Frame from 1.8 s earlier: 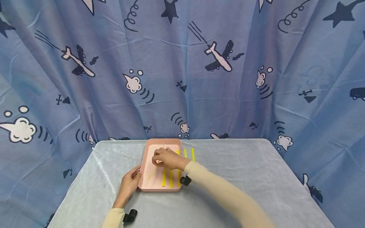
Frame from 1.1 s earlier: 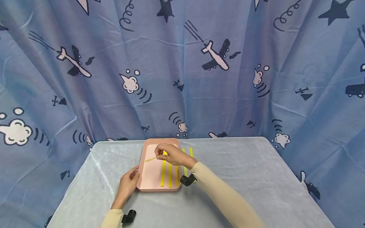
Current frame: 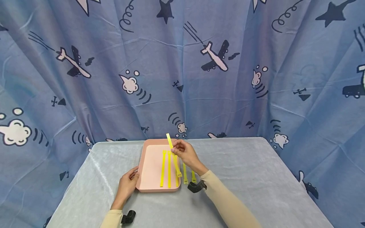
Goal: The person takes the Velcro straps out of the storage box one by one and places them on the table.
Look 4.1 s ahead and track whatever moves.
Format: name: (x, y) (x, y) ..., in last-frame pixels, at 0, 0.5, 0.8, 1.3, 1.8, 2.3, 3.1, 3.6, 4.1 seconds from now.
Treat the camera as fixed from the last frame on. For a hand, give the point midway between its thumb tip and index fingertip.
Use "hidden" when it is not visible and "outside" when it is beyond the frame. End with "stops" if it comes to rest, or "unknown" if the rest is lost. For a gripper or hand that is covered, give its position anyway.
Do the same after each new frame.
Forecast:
yellow Velcro strap: (174, 155) (181, 157) (184, 158) (190, 160) (196, 161) (200, 163) (199, 165) stops
right hand: (178, 148) (186, 148) (190, 149) (196, 152) (202, 152) (206, 154) (206, 158) stops

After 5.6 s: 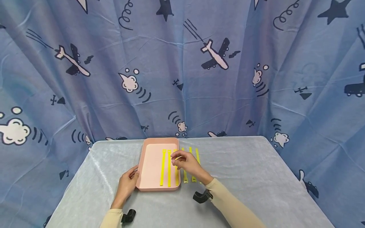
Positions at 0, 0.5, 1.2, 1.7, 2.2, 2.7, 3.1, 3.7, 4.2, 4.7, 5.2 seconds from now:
right hand: (178, 159) (171, 163) (167, 169) (167, 168) (167, 168) (169, 168) (168, 170) (168, 172) stops

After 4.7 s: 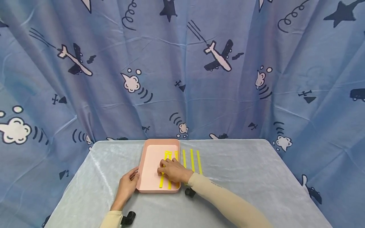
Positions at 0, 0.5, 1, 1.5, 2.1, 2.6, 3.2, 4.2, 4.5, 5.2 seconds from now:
yellow Velcro strap: (164, 169) (163, 169) (162, 169) (162, 169) (162, 166) (166, 159) (173, 153) (183, 153) (186, 157) (196, 162)
right hand: (168, 176) (167, 176) (167, 176) (166, 176) (166, 169) (171, 160) (177, 153) (190, 145) (194, 145) (202, 149)

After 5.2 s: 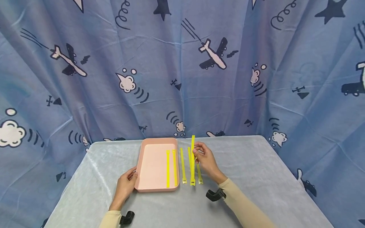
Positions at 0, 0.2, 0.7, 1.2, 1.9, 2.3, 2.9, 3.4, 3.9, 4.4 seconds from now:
yellow Velcro strap: (193, 160) (197, 162) (206, 163) stops
right hand: (199, 147) (203, 148) (212, 150) (212, 151) (210, 152) (210, 154) (209, 151) (201, 151) (195, 152) (189, 152)

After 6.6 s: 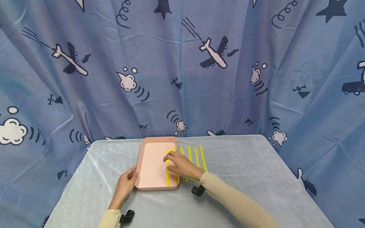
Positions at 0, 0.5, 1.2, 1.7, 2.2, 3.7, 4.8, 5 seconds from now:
yellow Velcro strap: (168, 167) (168, 167) (168, 167) (168, 167) (167, 168) (166, 168) (162, 159) (163, 158)
right hand: (171, 165) (171, 169) (173, 170) (172, 171) (171, 173) (168, 173) (168, 161) (168, 159)

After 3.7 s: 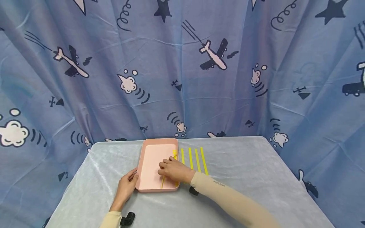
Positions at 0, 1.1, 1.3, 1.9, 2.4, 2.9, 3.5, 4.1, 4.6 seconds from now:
yellow Velcro strap: (167, 169) (163, 160) (164, 159) (170, 158) (176, 161) (182, 162) (189, 163) (198, 162) (206, 162)
right hand: (169, 174) (168, 162) (168, 161) (174, 157) (179, 153) (186, 152) (194, 152) (204, 151) (211, 152)

